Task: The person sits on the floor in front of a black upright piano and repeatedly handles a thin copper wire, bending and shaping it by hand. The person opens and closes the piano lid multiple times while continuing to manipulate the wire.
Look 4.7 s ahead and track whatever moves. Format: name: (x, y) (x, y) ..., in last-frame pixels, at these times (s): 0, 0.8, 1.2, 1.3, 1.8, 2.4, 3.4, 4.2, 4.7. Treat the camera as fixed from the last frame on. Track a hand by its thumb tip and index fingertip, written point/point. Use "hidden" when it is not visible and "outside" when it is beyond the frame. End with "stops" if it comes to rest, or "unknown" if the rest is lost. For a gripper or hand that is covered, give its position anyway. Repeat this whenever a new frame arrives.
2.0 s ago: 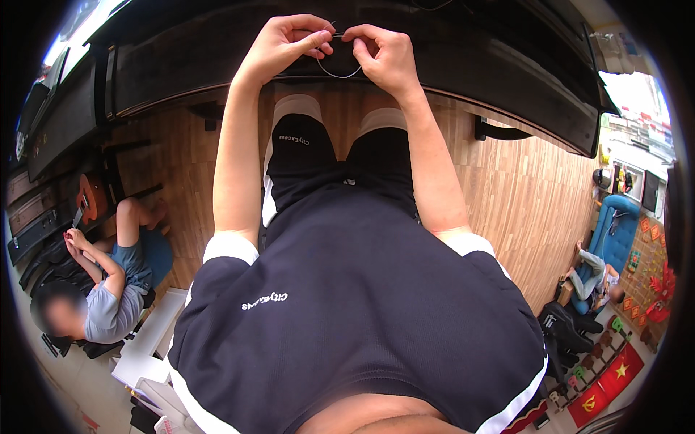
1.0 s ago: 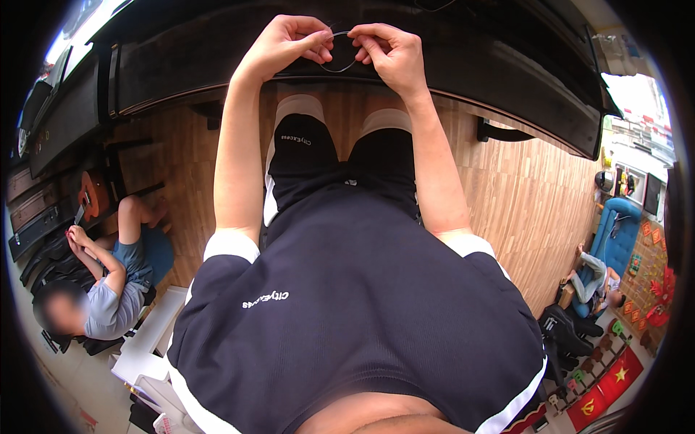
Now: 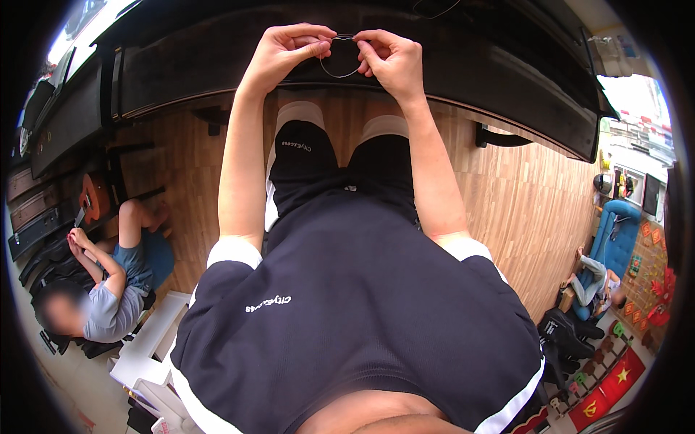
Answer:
thin coiled metal wire: (341, 55) (344, 53) (343, 57) (343, 54) (345, 45) (348, 53) (364, 28) (347, 55) (350, 59)
left hand: (327, 46)/(333, 34) (327, 43)/(330, 46) (339, 56)/(340, 58) (335, 48)/(341, 50) (316, 35)/(324, 35) (340, 56)/(338, 58) (311, 40)/(326, 32) (327, 43)/(327, 44) (329, 36)/(337, 32)
right hand: (361, 43)/(355, 39) (368, 39)/(362, 39) (363, 43)/(358, 41) (364, 43)/(358, 41) (371, 36)/(365, 36) (366, 42)/(361, 40) (387, 28)/(383, 27) (373, 37)/(365, 35) (356, 44)/(346, 34)

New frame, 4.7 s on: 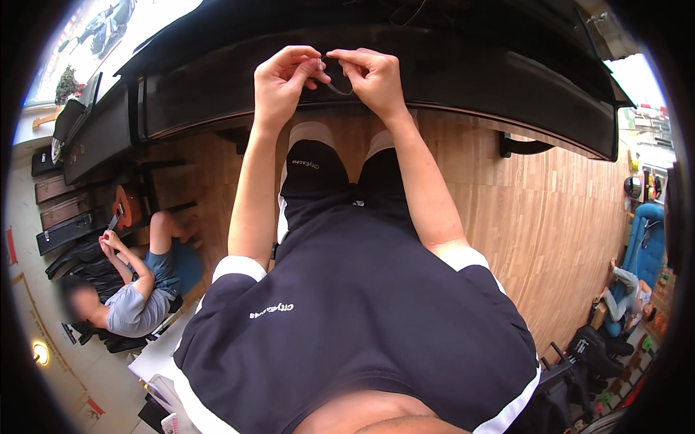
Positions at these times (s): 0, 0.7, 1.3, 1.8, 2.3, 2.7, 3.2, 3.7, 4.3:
thin coiled metal wire: (339, 78) (301, 78) (316, 113) (345, 122) (365, 130) (369, 130) (371, 131) (362, 137) (362, 136)
left hand: (314, 59)/(321, 55) (284, 74)/(291, 71) (298, 103)/(303, 101) (322, 114)/(327, 105) (341, 117)/(349, 105) (349, 116)/(358, 110) (347, 116)/(355, 107) (329, 124)/(347, 124) (343, 123)/(352, 118)
right hand: (345, 63)/(333, 54) (343, 65)/(340, 62) (336, 112)/(328, 97) (364, 108)/(368, 113) (389, 120)/(388, 122) (396, 123)/(390, 120) (397, 121)/(390, 116) (385, 125)/(379, 120) (387, 126)/(384, 123)

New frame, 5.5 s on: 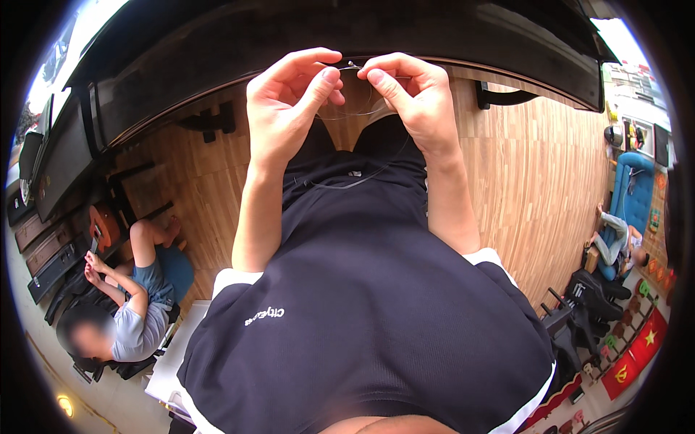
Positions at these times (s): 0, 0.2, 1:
left hand: (336, 73)/(337, 57) (337, 75)/(341, 62) (349, 82)/(352, 75)

